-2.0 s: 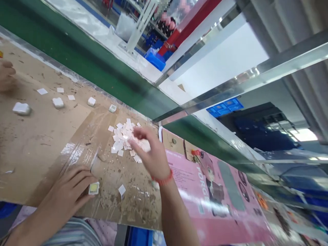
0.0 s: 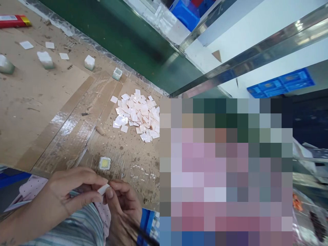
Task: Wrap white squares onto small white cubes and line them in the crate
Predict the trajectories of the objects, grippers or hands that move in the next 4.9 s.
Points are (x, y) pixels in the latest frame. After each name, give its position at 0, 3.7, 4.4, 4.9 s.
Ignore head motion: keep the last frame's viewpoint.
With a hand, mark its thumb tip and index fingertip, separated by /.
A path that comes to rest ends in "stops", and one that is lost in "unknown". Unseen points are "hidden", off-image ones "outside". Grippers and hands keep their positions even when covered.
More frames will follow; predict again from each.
thin white square: (104, 189) (106, 166) (106, 161) (106, 160)
left hand: (97, 185)/(105, 183) (95, 166)/(108, 159) unknown

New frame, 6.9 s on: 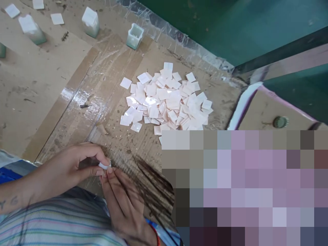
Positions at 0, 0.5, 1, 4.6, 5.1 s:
small white cube: (106, 166) (107, 165) (107, 165) (102, 194) (103, 192)

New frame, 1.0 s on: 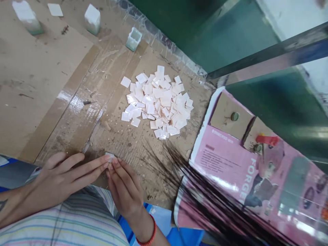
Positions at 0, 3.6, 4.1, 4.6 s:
small white cube: (110, 159) (114, 187) (114, 185) (114, 182)
left hand: (77, 167)/(104, 164) (111, 185)/(112, 182) unknown

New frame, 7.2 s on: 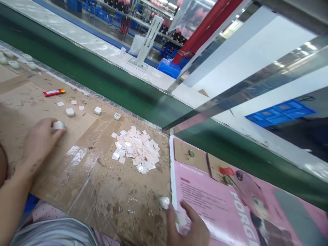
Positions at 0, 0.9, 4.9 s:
small white cube: (59, 125) (104, 187) (194, 221)
left hand: (64, 127)/(60, 122) (88, 202)/(103, 195) (87, 166)/(87, 155)
right hand: (169, 205)/(178, 201) (102, 210)/(103, 189) (150, 178)/(149, 172)

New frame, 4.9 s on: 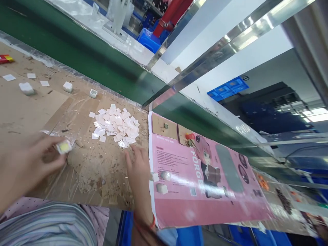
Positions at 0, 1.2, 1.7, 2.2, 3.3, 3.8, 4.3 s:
small white cube: (64, 147) (93, 178) (94, 177) (96, 183) (96, 178) (96, 183) (96, 179)
thin white square: hidden (89, 195) (97, 190) (94, 186) (96, 177) (96, 182) (96, 178)
left hand: (61, 151)/(60, 140) (86, 198)/(91, 191) (88, 188)/(93, 175) (88, 182)/(95, 173) (76, 186)/(94, 178) unknown
right hand: (129, 151)/(129, 147) (92, 203)/(94, 192) (95, 208)/(92, 195) (88, 210)/(87, 198) (102, 201)/(93, 189) (97, 201)/(93, 192) (96, 199)/(92, 188)

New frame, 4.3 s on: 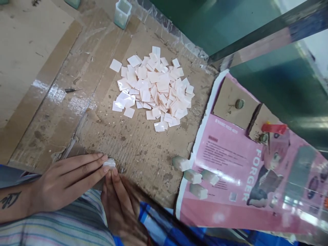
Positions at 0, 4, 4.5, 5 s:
small white cube: (109, 165) (103, 171) (105, 169) (107, 171)
thin white square: (109, 163) (103, 171) (104, 169) (107, 171)
left hand: (84, 181)/(106, 173) (80, 185)/(101, 172) (83, 184)/(106, 180) (84, 187)/(108, 180)
right hand: (108, 190)/(103, 175) (100, 183)/(110, 181) (103, 182)/(113, 178) (101, 183)/(122, 179)

